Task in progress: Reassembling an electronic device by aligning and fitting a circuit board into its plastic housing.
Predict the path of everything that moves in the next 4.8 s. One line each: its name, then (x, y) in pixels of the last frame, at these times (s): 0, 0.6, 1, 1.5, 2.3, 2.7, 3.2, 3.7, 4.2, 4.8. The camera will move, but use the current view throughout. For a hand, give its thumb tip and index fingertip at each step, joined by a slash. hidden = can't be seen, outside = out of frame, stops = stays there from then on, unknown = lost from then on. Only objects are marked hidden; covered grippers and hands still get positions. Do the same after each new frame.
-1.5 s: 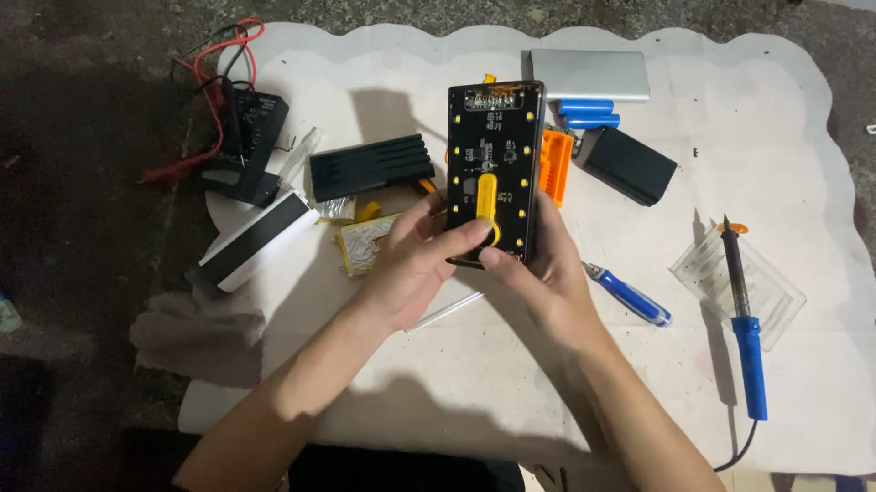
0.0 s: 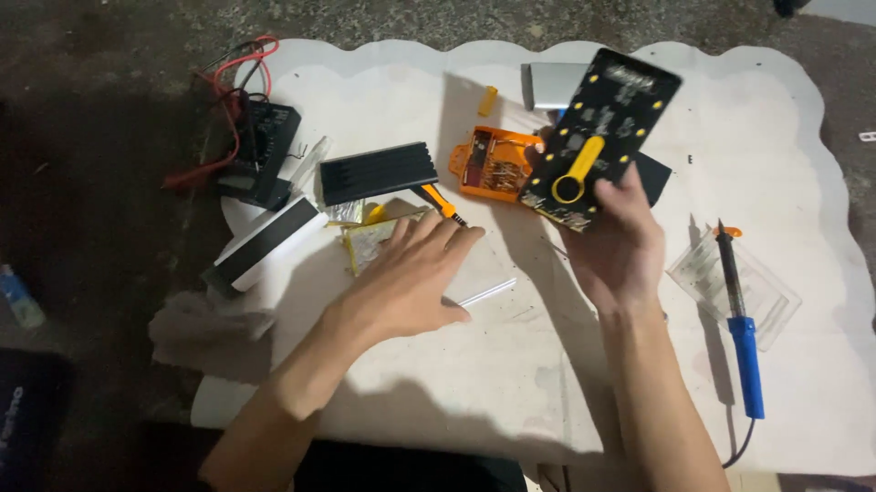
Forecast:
black power bank housing with circuit board: (600, 139) (505, 195) (494, 195) (492, 196) (499, 205) (491, 215) (490, 240) (478, 227) (473, 213) (523, 211)
clear plastic cover: (472, 271) (470, 190) (475, 190) (477, 195) (487, 208) (470, 208) (468, 232) (476, 230) (474, 219) hidden
left hand: (459, 317)/(474, 238) (483, 228)/(457, 135) (484, 235)/(460, 141) (489, 233)/(463, 139) (511, 248)/(475, 163) (505, 242)/(459, 169) (515, 281)/(454, 162) (482, 226)/(445, 136) (487, 227)/(461, 147) (518, 268)/(501, 194)
right hand: (597, 176)/(595, 127) (507, 223)/(519, 155) (496, 229)/(498, 169) (504, 220)/(500, 168) (499, 233)/(494, 198) (505, 215)/(496, 197) (518, 223)/(506, 212) (514, 217)/(496, 207) (515, 206)/(496, 189) (552, 213)/(537, 183)

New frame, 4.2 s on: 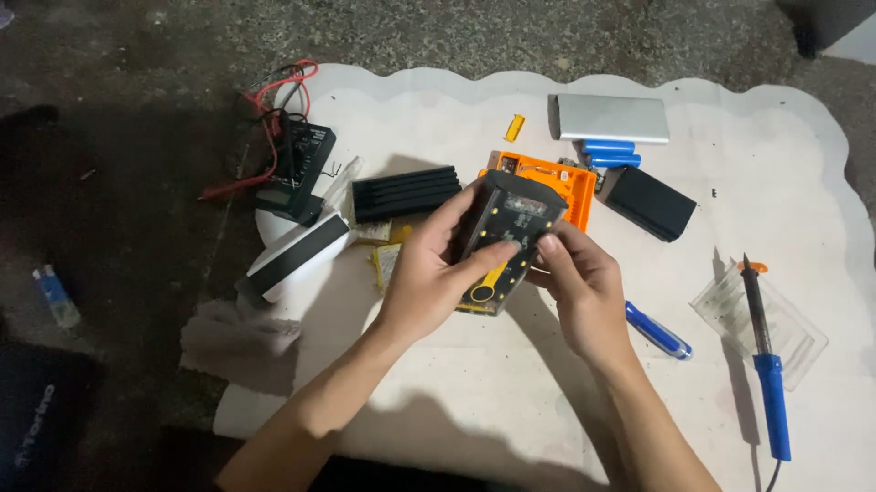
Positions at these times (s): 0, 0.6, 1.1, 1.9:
black power bank housing with circuit board: (504, 242) (552, 241) (587, 246) (520, 290)
left hand: (519, 257)/(495, 180) (546, 297)/(533, 225) (518, 254)/(510, 234) (478, 237)/(415, 121)
right hand: (544, 236)/(524, 219) (581, 245)/(564, 215) (648, 215)/(607, 206) (527, 257)/(474, 255)

